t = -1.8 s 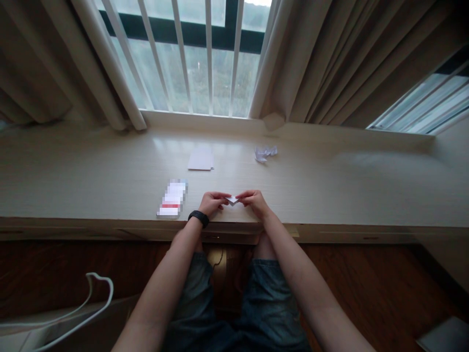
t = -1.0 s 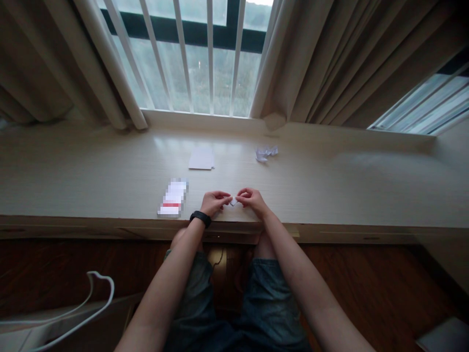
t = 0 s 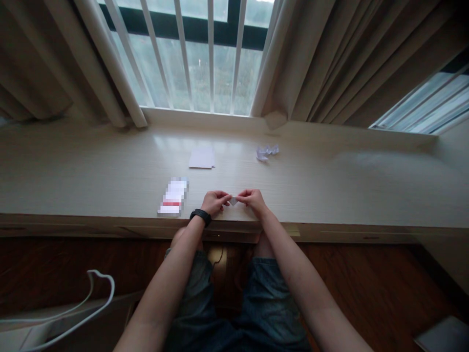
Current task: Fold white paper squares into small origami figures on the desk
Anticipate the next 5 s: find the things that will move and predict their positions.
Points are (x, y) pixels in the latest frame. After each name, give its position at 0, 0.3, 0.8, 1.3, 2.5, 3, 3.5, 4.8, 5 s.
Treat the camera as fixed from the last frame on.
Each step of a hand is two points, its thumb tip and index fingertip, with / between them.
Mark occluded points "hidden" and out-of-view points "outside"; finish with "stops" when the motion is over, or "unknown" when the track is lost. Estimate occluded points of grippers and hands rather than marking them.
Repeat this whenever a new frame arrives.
left hand: (233, 196)/(232, 199) (232, 196)/(230, 200) (232, 197)/(230, 201) (230, 193)/(228, 198) (234, 200)/(231, 205) (233, 199)/(231, 203) (236, 204)/(233, 208) (231, 196)/(230, 202) (232, 197)/(230, 201)

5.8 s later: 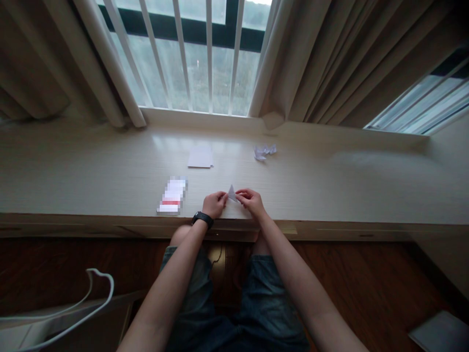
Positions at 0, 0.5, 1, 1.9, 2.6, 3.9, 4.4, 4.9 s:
left hand: (228, 194)/(229, 198) (234, 198)/(229, 195) (235, 199)/(233, 193) (229, 207)/(229, 190) (230, 207)/(233, 203) (229, 197)/(231, 192) stops
right hand: (236, 196)/(236, 194) (236, 196)/(236, 195) (235, 195)/(234, 195) (229, 199)/(226, 197) (226, 202)/(221, 200) (231, 197)/(229, 198) (233, 200)/(231, 193) (235, 200)/(231, 196)

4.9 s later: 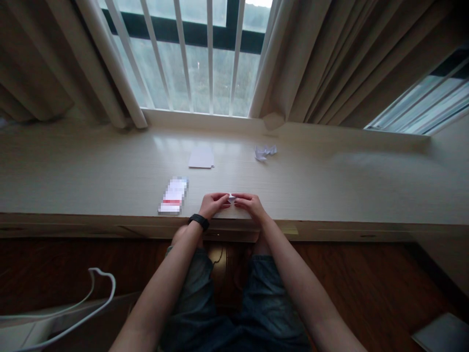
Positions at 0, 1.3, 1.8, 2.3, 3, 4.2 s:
left hand: (230, 195)/(230, 196) (232, 201)/(230, 199) (232, 203)/(229, 202) (233, 202)/(230, 201) (234, 207)/(230, 207) (234, 204)/(231, 207)

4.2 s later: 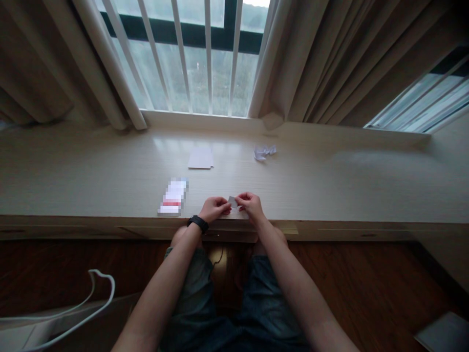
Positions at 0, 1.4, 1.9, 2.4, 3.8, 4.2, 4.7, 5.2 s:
left hand: (233, 204)/(231, 207) (232, 200)/(227, 206) (233, 201)/(229, 205) (229, 201)/(226, 207) (232, 202)/(232, 200) (231, 200)/(229, 203) (227, 197)/(227, 198) (231, 219)/(236, 209)
right hand: (236, 198)/(238, 198) (231, 207)/(230, 197) (233, 201)/(232, 199) (232, 199)/(235, 204) (237, 197)/(238, 196) (233, 201)/(234, 203) (234, 199)/(233, 197) (238, 211)/(232, 205)

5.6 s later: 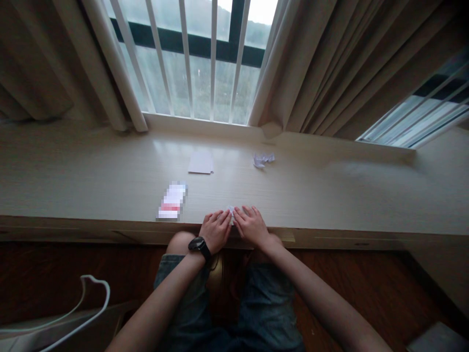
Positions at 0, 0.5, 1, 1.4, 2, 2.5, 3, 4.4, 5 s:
small folded white origami paper: (232, 216) (231, 217) (231, 212) (229, 209) (225, 209) (227, 209) stops
left hand: (231, 225)/(236, 214) (228, 223)/(234, 215) (227, 223)/(232, 216) (227, 223)/(231, 212) (221, 211)/(225, 208) (226, 211)/(229, 208) (227, 210)/(230, 207) (222, 206)/(222, 205) (224, 207)/(223, 207)
right hand: (236, 222)/(231, 211) (236, 224)/(230, 214) (235, 212)/(228, 206) (232, 208)/(230, 202) (232, 209)/(226, 209) (235, 211)/(228, 211) (235, 209)/(228, 209) (239, 207)/(239, 206) (238, 210)/(233, 211)

